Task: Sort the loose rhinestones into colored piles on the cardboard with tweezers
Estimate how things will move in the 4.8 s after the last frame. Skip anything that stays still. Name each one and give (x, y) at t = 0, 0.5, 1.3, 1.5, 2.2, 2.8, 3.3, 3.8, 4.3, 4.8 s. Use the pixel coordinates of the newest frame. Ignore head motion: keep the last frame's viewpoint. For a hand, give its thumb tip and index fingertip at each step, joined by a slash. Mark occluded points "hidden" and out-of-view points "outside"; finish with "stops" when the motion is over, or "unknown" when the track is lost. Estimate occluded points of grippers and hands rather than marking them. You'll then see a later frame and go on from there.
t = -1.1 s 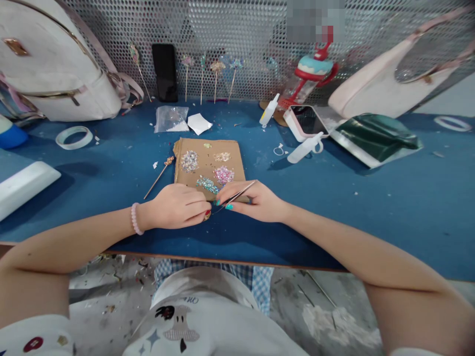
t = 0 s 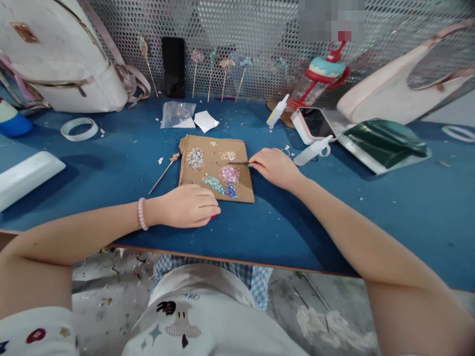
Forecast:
metal tweezers: (242, 163) (241, 159) (228, 155) (227, 154) (229, 152) (229, 155) (230, 155) (229, 153) (226, 157) (226, 152)
right hand: (250, 163)/(249, 168) (249, 158)/(243, 162) (235, 154)/(232, 159) (235, 152)/(231, 158) (239, 151)/(235, 155) (237, 155)/(234, 159) (240, 155)/(236, 159) (238, 150)/(234, 156) (234, 155)/(230, 160) (233, 152)/(230, 158)

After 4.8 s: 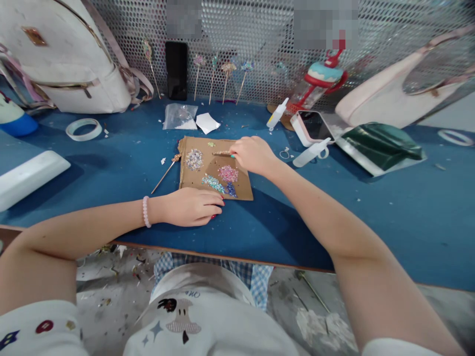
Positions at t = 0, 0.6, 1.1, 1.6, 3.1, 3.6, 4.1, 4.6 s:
metal tweezers: (226, 153) (229, 152) (229, 153) (242, 148) (224, 156) (223, 156) (225, 156) (227, 156)
right hand: (234, 153)/(230, 158) (238, 150)/(233, 155) (239, 151)/(235, 156) (250, 148)/(245, 150) (231, 157)/(218, 159) stops

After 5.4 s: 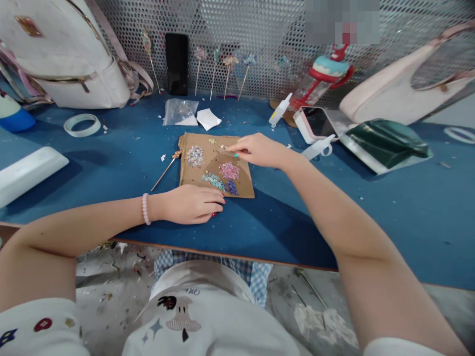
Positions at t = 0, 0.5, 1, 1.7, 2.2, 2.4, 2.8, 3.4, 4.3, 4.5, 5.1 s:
metal tweezers: (232, 152) (235, 152) (235, 153) (237, 151) (236, 152) (234, 151) (232, 150) (231, 147) (222, 144) (220, 143) (225, 144)
right hand: (238, 153)/(223, 156) (242, 151)/(227, 153) (240, 152)/(227, 155) (242, 151)/(231, 154) (243, 150)/(236, 154) (240, 149)/(235, 154) (239, 148)/(231, 153) (239, 146)/(234, 152) (226, 136)/(222, 143) (224, 141)/(220, 146) (225, 143)/(225, 149)

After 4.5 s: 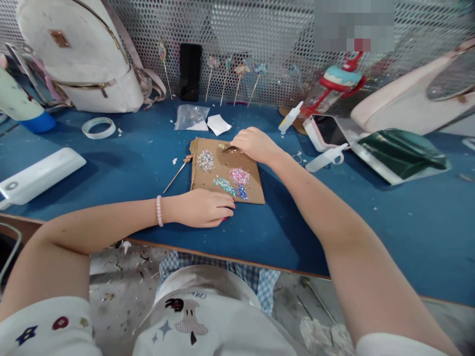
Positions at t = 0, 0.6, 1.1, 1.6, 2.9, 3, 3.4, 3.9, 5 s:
metal tweezers: (231, 147) (235, 149) (246, 144) (241, 154) (249, 150) (249, 150) (247, 148) (254, 171) (260, 185)
right hand: (235, 145)/(230, 150) (236, 147)/(235, 153) (251, 146)/(244, 147) (251, 156)/(244, 162) (258, 146)/(255, 152) unknown

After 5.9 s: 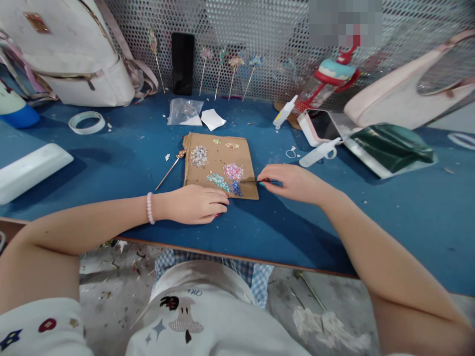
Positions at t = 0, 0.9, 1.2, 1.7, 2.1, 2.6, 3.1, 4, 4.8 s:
metal tweezers: (255, 181) (255, 181) (256, 180) (256, 179) (254, 179) (253, 179) (252, 178) (246, 177) (243, 178)
right hand: (263, 182)/(257, 186) (263, 183)/(257, 187) (264, 182)/(259, 186) (264, 180)/(259, 184) (262, 181)/(257, 185) (262, 181)/(256, 184) (260, 181)/(254, 184) (253, 179)/(247, 183) (250, 179)/(244, 183)

